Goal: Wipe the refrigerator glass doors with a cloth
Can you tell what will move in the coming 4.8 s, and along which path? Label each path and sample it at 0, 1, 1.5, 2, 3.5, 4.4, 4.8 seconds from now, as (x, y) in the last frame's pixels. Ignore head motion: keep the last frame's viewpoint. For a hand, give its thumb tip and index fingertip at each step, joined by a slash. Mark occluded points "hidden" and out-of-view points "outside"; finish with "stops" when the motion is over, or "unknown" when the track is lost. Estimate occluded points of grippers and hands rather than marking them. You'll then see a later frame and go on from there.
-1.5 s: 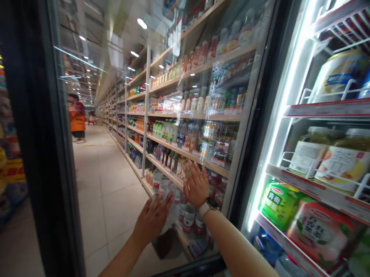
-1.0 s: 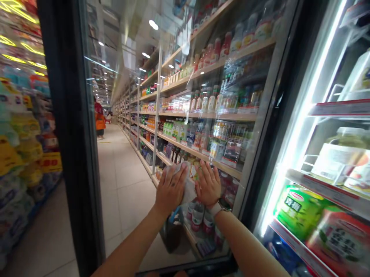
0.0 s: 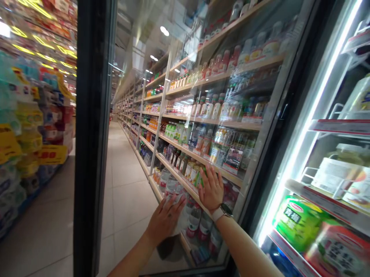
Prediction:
white cloth: (176, 212) (179, 191) (171, 208) (162, 169) (201, 166) (218, 166) (210, 195)
left hand: (178, 210)/(187, 200) (180, 192)/(189, 181) (172, 208)/(180, 197) (163, 167)/(166, 151) (203, 168)/(210, 152) (218, 165)/(226, 150) (207, 193)/(218, 184)
right hand: (201, 184)/(201, 169) (201, 183)/(201, 169) (202, 184)/(201, 169) (201, 184)/(200, 169) (225, 171)/(221, 155) (221, 170)/(222, 156) (217, 181)/(221, 166)

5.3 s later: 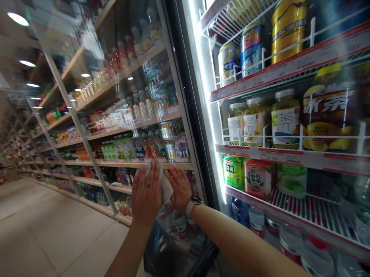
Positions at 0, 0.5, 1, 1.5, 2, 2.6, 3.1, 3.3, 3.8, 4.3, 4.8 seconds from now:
white cloth: (158, 183) (163, 220) (160, 193) (165, 209) (168, 189) (156, 171) (181, 202) (163, 174) (170, 213) (169, 192) (169, 214)
left hand: (159, 180)/(159, 165) (161, 219)/(167, 202) (161, 193)/(161, 179) (167, 206)/(167, 189) (169, 193)/(171, 176) (144, 214)/(139, 196) (143, 215)/(137, 197) (143, 215)/(138, 197) (142, 215)/(137, 198) (143, 214)/(137, 196) (145, 226)/(142, 211)
right hand: (169, 190)/(164, 172) (168, 189)/(164, 172) (171, 188)/(165, 172) (171, 187)/(165, 172) (169, 201)/(168, 179) (156, 183)/(155, 165) (175, 212)/(182, 195) (157, 188)/(163, 169) (171, 225)/(166, 211) (166, 204)/(164, 189) (168, 225)/(164, 211)

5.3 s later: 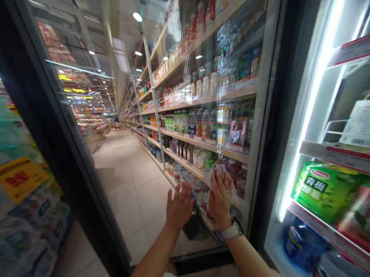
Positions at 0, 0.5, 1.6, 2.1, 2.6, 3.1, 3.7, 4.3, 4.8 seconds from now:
white cloth: (219, 177) (215, 197) (221, 191) (226, 188) (202, 200) (246, 186) (203, 197) (203, 198) (233, 188)
right hand: (211, 192)/(210, 179) (212, 200)/(207, 189) (215, 199)/(218, 186) (223, 197)/(226, 183) (196, 208)/(191, 196) (237, 193)/(246, 180) (206, 203)/(201, 190) (200, 207)/(198, 194) (229, 198)/(232, 184)

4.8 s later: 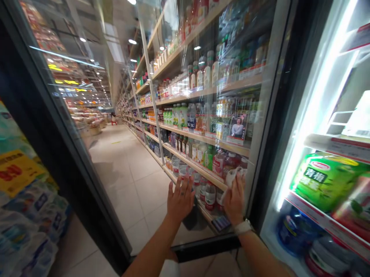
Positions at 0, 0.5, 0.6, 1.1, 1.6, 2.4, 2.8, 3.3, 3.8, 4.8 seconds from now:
white cloth: (234, 180) (202, 189) (201, 189) (248, 180) (201, 191) (223, 189) (213, 185) (207, 188) (239, 176) (223, 181)
right hand: (229, 189)/(233, 176) (199, 198)/(197, 187) (195, 200)/(192, 189) (239, 187)/(248, 175) (194, 201)/(192, 191) (216, 201)/(218, 190) (216, 196)/(207, 184) (206, 201)/(203, 187) (232, 187)/(238, 175) (221, 194)/(218, 181)

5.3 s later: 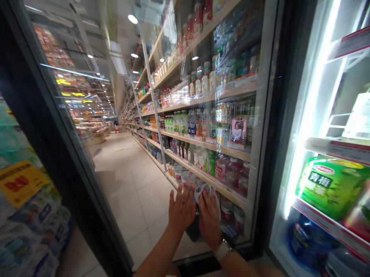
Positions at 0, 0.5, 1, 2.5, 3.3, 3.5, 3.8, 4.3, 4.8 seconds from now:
white cloth: (206, 195) (238, 184) (211, 190) (200, 203) (208, 200) (204, 210) (231, 186) (214, 191) (247, 182)
right hand: (203, 209)/(201, 196) (229, 199)/(229, 184) (206, 204)/(208, 191) (203, 213)/(192, 203) (210, 212)/(199, 202) (207, 220)/(194, 214) (228, 197)/(225, 184) (211, 205)/(209, 191) (239, 193)/(243, 180)

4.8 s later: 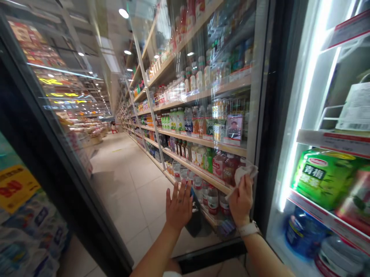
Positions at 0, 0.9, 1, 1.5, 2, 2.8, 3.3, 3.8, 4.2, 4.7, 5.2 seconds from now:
white cloth: (243, 177) (227, 185) (241, 181) (217, 185) (233, 181) (197, 195) (239, 180) (199, 193) (245, 177) (198, 195) (247, 179)
right hand: (236, 189)/(240, 175) (225, 196)/(221, 185) (236, 192)/(239, 180) (210, 199)/(212, 186) (228, 194)/(227, 181) (199, 208)/(190, 198) (230, 191)/(238, 179) (198, 206)/(192, 195) (235, 189)/(241, 176) (197, 210)/(190, 200) (237, 191)/(243, 177)

